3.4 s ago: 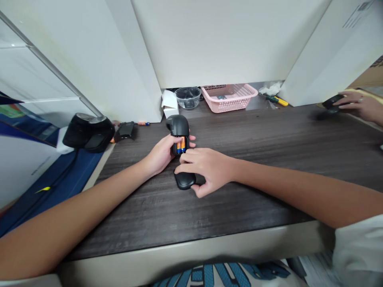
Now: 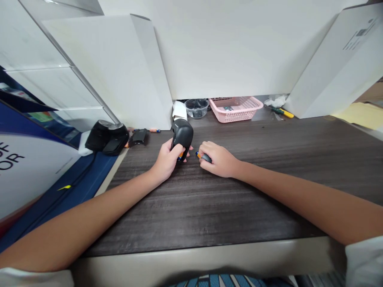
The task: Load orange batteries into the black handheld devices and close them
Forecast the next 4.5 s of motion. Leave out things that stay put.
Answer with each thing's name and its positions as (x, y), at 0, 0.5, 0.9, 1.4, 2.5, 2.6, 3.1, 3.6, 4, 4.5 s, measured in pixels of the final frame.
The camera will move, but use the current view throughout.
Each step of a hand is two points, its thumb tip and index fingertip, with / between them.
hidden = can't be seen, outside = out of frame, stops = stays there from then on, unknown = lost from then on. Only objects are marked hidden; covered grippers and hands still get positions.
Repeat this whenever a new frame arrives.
black battery cover: (206, 158) (205, 158) (206, 159) (201, 156) (221, 142) (221, 140) (189, 172) (198, 152) (188, 154) (189, 154)
orange battery with blue end: (181, 155) (188, 132) stops
round shaver foil cap: hidden hidden hidden hidden hidden hidden (161, 131) (165, 131) (169, 132) (172, 130)
left hand: (187, 147)/(188, 146) (176, 130)/(184, 139) (173, 125)/(190, 134) (178, 133)/(198, 140) (173, 132)/(186, 137) stops
right hand: (202, 161)/(203, 160) (202, 161)/(205, 161) (202, 162)/(203, 161) (205, 151)/(204, 153) (216, 141)/(221, 138) (216, 138)/(217, 134) (190, 173)/(191, 167) (196, 149)/(206, 153) (193, 163)/(193, 161) (188, 167)/(197, 157)

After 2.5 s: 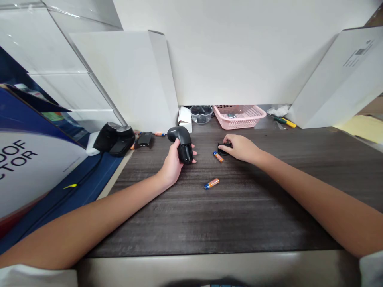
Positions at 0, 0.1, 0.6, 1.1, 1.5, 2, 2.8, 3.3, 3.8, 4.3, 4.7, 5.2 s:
black handheld shaver: (183, 143) (183, 143) (182, 141) (186, 142) (189, 142) (192, 144) (202, 150) (198, 151) (204, 149) (205, 149) stops
black battery cover: (224, 148) (224, 147) (193, 177) (202, 157) (193, 159) (193, 159) (205, 162) (204, 164) hidden hidden hidden hidden
round shaver foil cap: hidden hidden (168, 135) (172, 136) (175, 136) (178, 134) (192, 139) (186, 143) (192, 145) (193, 146) stops
right hand: (220, 147)/(224, 144) (220, 145)/(221, 140) (194, 177)/(195, 172) (201, 155)/(210, 158) (196, 168)/(197, 166) (191, 171)/(201, 162) (198, 178)/(202, 136) (197, 180)/(203, 133) (202, 163)/(199, 146) (204, 162)/(200, 147) (203, 162)/(201, 145) (203, 159)/(201, 150)

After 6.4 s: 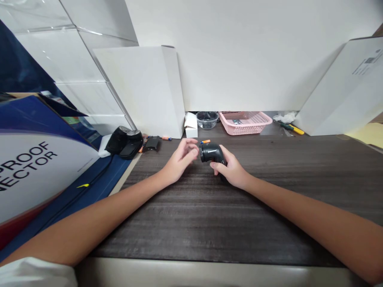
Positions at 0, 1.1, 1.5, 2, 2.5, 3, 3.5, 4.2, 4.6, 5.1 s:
black handheld shaver: (215, 155) (213, 157) (221, 159) (223, 161) (223, 160) (221, 159) (220, 155) (213, 155) stops
round shaver foil cap: (202, 153) (199, 155) (191, 151) (190, 150) (192, 151) (194, 151) (199, 153) (198, 153) (199, 153) (202, 150)
left hand: (198, 150)/(200, 148) (199, 144)/(202, 165) (189, 140)/(196, 160) (183, 144)/(198, 150) (185, 148)/(201, 149) (187, 147)/(202, 150) (195, 145)/(202, 156) (198, 146)/(202, 157) (199, 144)/(202, 158) (206, 155)/(202, 149)
right hand: (209, 163)/(208, 153) (208, 167)/(207, 155) (218, 161)/(211, 161) (224, 152)/(204, 155) (224, 153)/(206, 156) (225, 151)/(211, 161) (221, 150)/(215, 151) (212, 160)/(210, 148) (211, 160)/(210, 148) (214, 156)/(212, 147)

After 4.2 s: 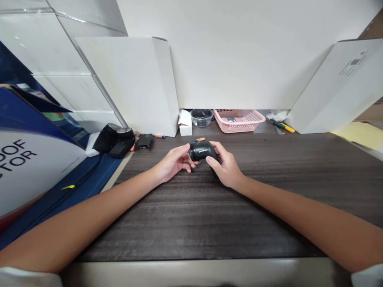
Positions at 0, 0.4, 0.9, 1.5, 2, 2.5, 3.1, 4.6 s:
left hand: (191, 144)/(196, 156) (192, 142)/(196, 157) (200, 154)/(196, 147) (195, 143)/(198, 154) (194, 141)/(198, 156) (201, 160)/(194, 147) (196, 142)/(197, 164) (195, 143)/(194, 147)
right hand: (206, 159)/(204, 146) (205, 158)/(204, 146) (208, 154)/(206, 146) (207, 155)/(205, 146) (207, 155)/(203, 147) (209, 155)/(204, 146) (208, 157)/(204, 147) (209, 152)/(206, 148)

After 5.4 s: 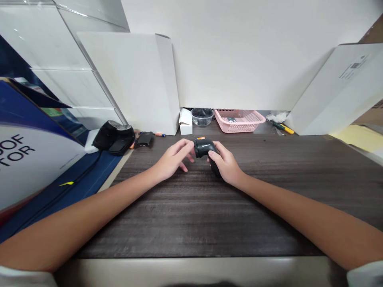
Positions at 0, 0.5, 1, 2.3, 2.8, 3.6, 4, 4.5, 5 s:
black handheld shaver: (209, 151) (208, 151) (207, 150) (195, 154) (179, 135) (192, 148) (197, 156) (198, 156) (194, 152)
black battery cover: hidden hidden hidden (209, 156) (204, 145) stops
orange battery with blue end: hidden hidden hidden hidden (230, 144) (217, 137) (212, 143) (207, 155) (204, 151)
left hand: (197, 147)/(195, 146) (198, 151)/(196, 146) (198, 151)/(194, 150) (189, 157)/(189, 146) (182, 140)/(176, 135) (189, 153)/(186, 141) (194, 161)/(192, 148) (194, 161)/(193, 150) (194, 157)/(191, 150)
right hand: (208, 152)/(205, 147) (208, 152)/(204, 147) (207, 153)/(203, 143) (200, 157)/(200, 157) (231, 133)/(228, 137) (219, 140)/(215, 137) (211, 149)/(208, 144) (207, 157)/(200, 150) (209, 154)/(197, 147)

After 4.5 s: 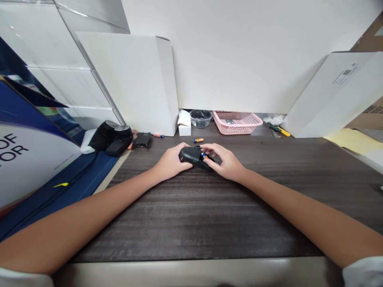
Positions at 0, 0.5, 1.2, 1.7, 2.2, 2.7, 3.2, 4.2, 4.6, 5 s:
black handheld shaver: (196, 157) (192, 153) (195, 154) (195, 155) (194, 152) (195, 156) (197, 158) (198, 156) (197, 157) (191, 148)
orange battery with blue end: (205, 156) (203, 153) (204, 155) (205, 156) (202, 154) (203, 159) (205, 161) (207, 158) (206, 159) (201, 146)
orange battery with blue end: (199, 140) (199, 140) (199, 140) (202, 135) (208, 152) (205, 156) (208, 157) (210, 155) (208, 156) (202, 144)
left hand: (192, 163)/(191, 152) (193, 159)/(190, 152) (193, 160)/(191, 149) (195, 161)/(191, 150) (195, 158)/(190, 147) (194, 161)/(191, 149) (198, 168)/(192, 150) (198, 161)/(196, 149) (200, 164)/(194, 151) (191, 148)/(188, 145)
right hand: (206, 158)/(199, 151) (208, 156)/(196, 148) (210, 137)/(206, 135) (199, 138)/(200, 137) (211, 157)/(207, 154) (206, 159)/(200, 153) (206, 164)/(205, 155) (211, 158)/(205, 154) (209, 159)/(203, 154) (215, 148)/(209, 155)

